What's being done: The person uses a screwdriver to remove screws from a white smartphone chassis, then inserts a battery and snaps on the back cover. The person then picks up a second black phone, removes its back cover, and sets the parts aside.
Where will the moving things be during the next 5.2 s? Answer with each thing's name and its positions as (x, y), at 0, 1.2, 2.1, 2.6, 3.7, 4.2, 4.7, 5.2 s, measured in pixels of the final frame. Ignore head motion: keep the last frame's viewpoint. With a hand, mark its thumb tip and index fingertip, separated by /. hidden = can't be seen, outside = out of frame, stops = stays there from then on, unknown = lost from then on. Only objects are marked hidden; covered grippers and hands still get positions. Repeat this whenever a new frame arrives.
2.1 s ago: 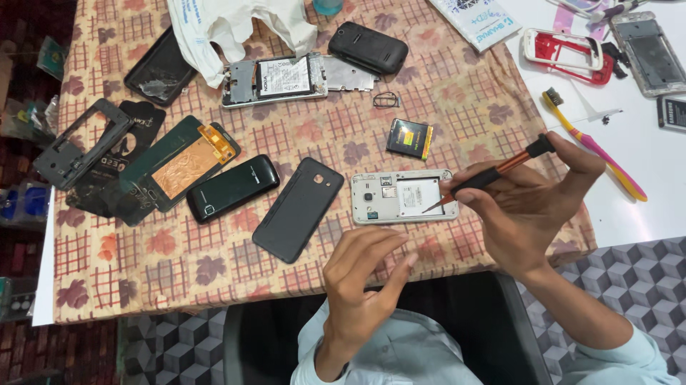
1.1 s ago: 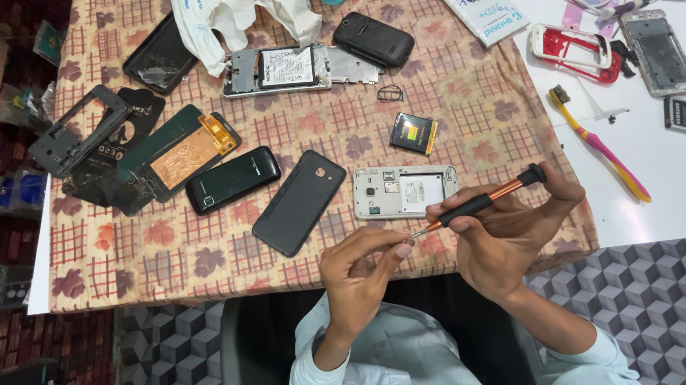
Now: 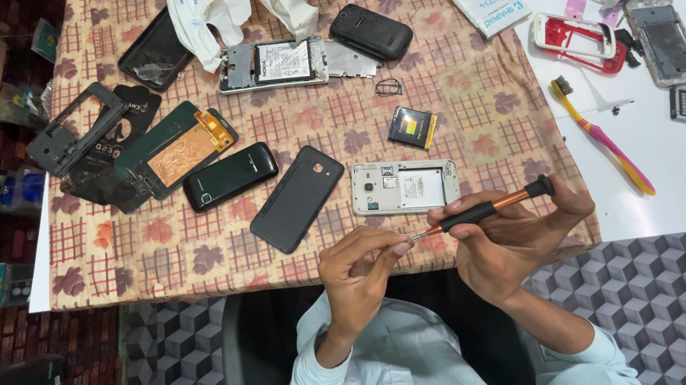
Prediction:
orange and black screwdriver: (482, 211) (526, 166) (479, 122) (461, 131) (460, 136) (457, 133) stops
white smartphone: (405, 187) (402, 176) (397, 178) stops
left hand: (404, 244)/(403, 236) (391, 228)/(381, 202) (388, 232)/(376, 207) stops
right hand: (454, 222)/(539, 190) (500, 186)/(562, 149) (465, 139)/(510, 100) (442, 159)/(477, 119) (444, 159)/(472, 112) (445, 161)/(471, 108) (447, 158)/(472, 116) (446, 164)/(472, 120)

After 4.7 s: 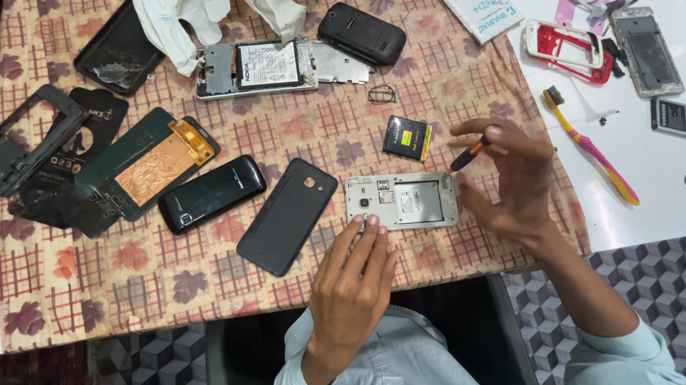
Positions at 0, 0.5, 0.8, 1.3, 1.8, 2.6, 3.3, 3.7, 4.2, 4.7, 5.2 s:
orange and black screwdriver: (468, 154) (466, 155) (470, 151) (469, 153) (477, 151) (470, 152) (484, 78) (461, 92) (465, 96) stops
black and yellow phone battery: (407, 138) (407, 138) (407, 138) (407, 138) (407, 138) (407, 138) (407, 138) (407, 138) (407, 134) (430, 213) (437, 225)
right hand: (456, 177)/(491, 142) (453, 182)/(489, 144) (444, 178)/(490, 132) (445, 178)/(487, 134) (459, 172)/(507, 139) (448, 172)/(488, 136) (485, 109)/(493, 50) (461, 108)/(467, 78) (412, 162)/(399, 117) (439, 239)/(417, 193) (462, 256)/(439, 200)

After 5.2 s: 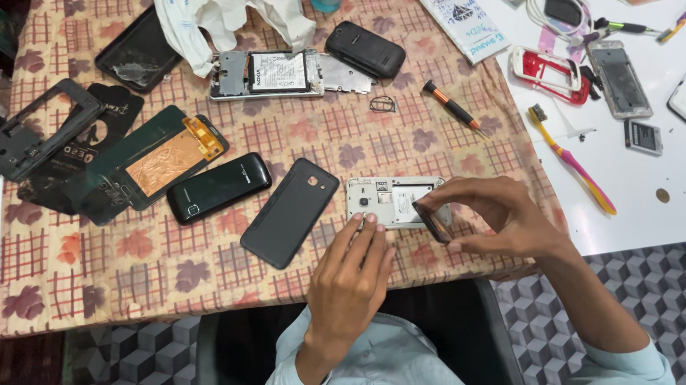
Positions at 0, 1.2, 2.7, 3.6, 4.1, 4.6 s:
white smartphone: (399, 202) (398, 203) (395, 202) (396, 200) (401, 213) (427, 180)
black and yellow phone battery: (432, 221) (421, 207) (412, 202) (414, 194) (415, 207) hidden
left hand: (388, 252)/(378, 230) (389, 250)/(381, 230) (379, 239)/(358, 204) (368, 236)/(366, 200) (358, 243)/(366, 212) (306, 255)/(282, 221)
right hand: (456, 250)/(434, 197) (443, 222)/(420, 211) (428, 234)/(418, 206) (444, 217)/(411, 195) (433, 212)/(429, 193) (453, 177)/(454, 173)

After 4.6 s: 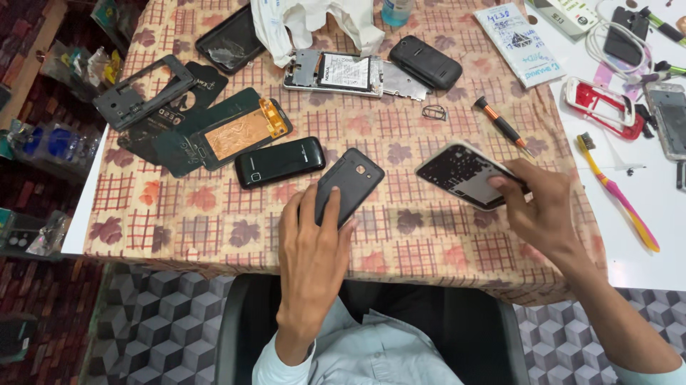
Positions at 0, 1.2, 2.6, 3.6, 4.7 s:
white smartphone: (469, 176) (440, 171) (441, 187) (447, 182) (444, 166)
black phone back cover: (345, 187) (297, 194) (467, 176) (443, 180) (440, 161)
left hand: (349, 224)/(333, 189) (262, 227)/(262, 218) (412, 225)/(405, 201) (407, 202)/(409, 156) (400, 171)/(408, 154)
right hand: (495, 177)/(496, 174) (468, 183)/(460, 168) (474, 183)/(467, 143) (461, 214)/(453, 168) (480, 195)/(471, 163)

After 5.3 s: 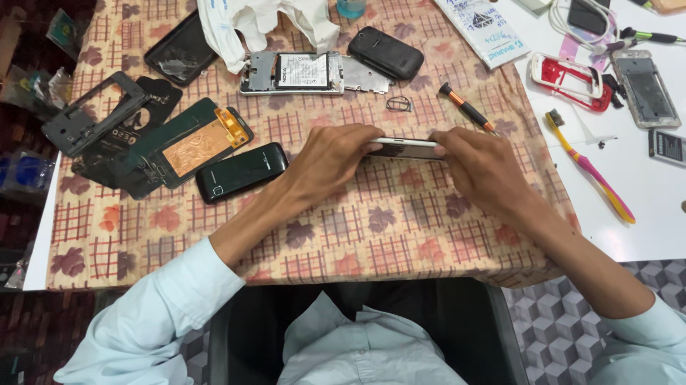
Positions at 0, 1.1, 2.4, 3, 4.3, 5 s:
white smartphone: (405, 148) (396, 195) (421, 219) (411, 181) (383, 193) (440, 146)
black phone back cover: (405, 140) (396, 191) (420, 210) (410, 173) hidden (440, 141)
left hand: (372, 148)/(379, 139) (408, 202)/(417, 183) (371, 227)/(373, 211) (343, 191)/(330, 171) (356, 190)/(349, 176) (368, 318)/(373, 313)
right hand: (448, 151)/(437, 140) (459, 195)/(445, 191) (454, 197)/(454, 185) (479, 161)/(475, 152) (402, 204)/(400, 189) (469, 158)/(464, 143)

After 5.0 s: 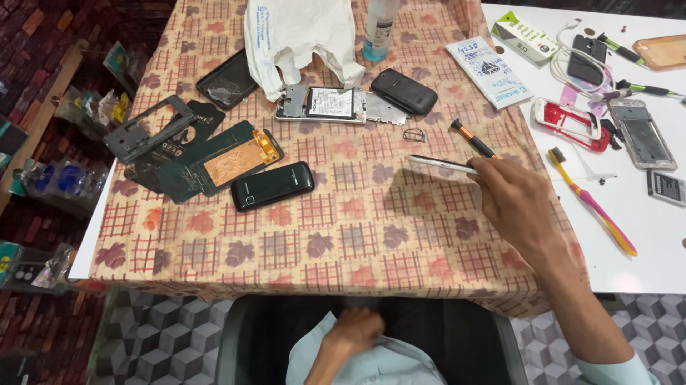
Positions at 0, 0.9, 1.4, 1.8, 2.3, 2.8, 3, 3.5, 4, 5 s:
white smartphone: (452, 166) (427, 176) (427, 177) (426, 175) (429, 173) (423, 172) (419, 165) (412, 144) stops
black phone back cover: (452, 161) (427, 172) (427, 173) (426, 173) (429, 171) (424, 170) (419, 163) (412, 142) stops
silver phone chassis with grey panel: (642, 134) (642, 134) (642, 134) (642, 134) (642, 134) (642, 134) (642, 134) (642, 134) (644, 123) (534, 165)
left hand: (373, 336)/(378, 332) (366, 351)/(374, 349) (368, 317)/(373, 280) (359, 298)/(354, 255) (357, 288)/(350, 249) (359, 283)/(351, 247) (359, 281)/(351, 247) (361, 278)/(351, 247) (363, 274)/(353, 247) (390, 319)/(382, 298)
right hand: (479, 177)/(475, 164) (455, 197)/(444, 173) (440, 204)/(438, 172) (439, 204)/(435, 169) (436, 203)/(435, 168) (428, 203)/(429, 169) (424, 193)/(428, 153) (509, 141)/(530, 109) (626, 134)/(648, 124) (526, 176)/(511, 162)

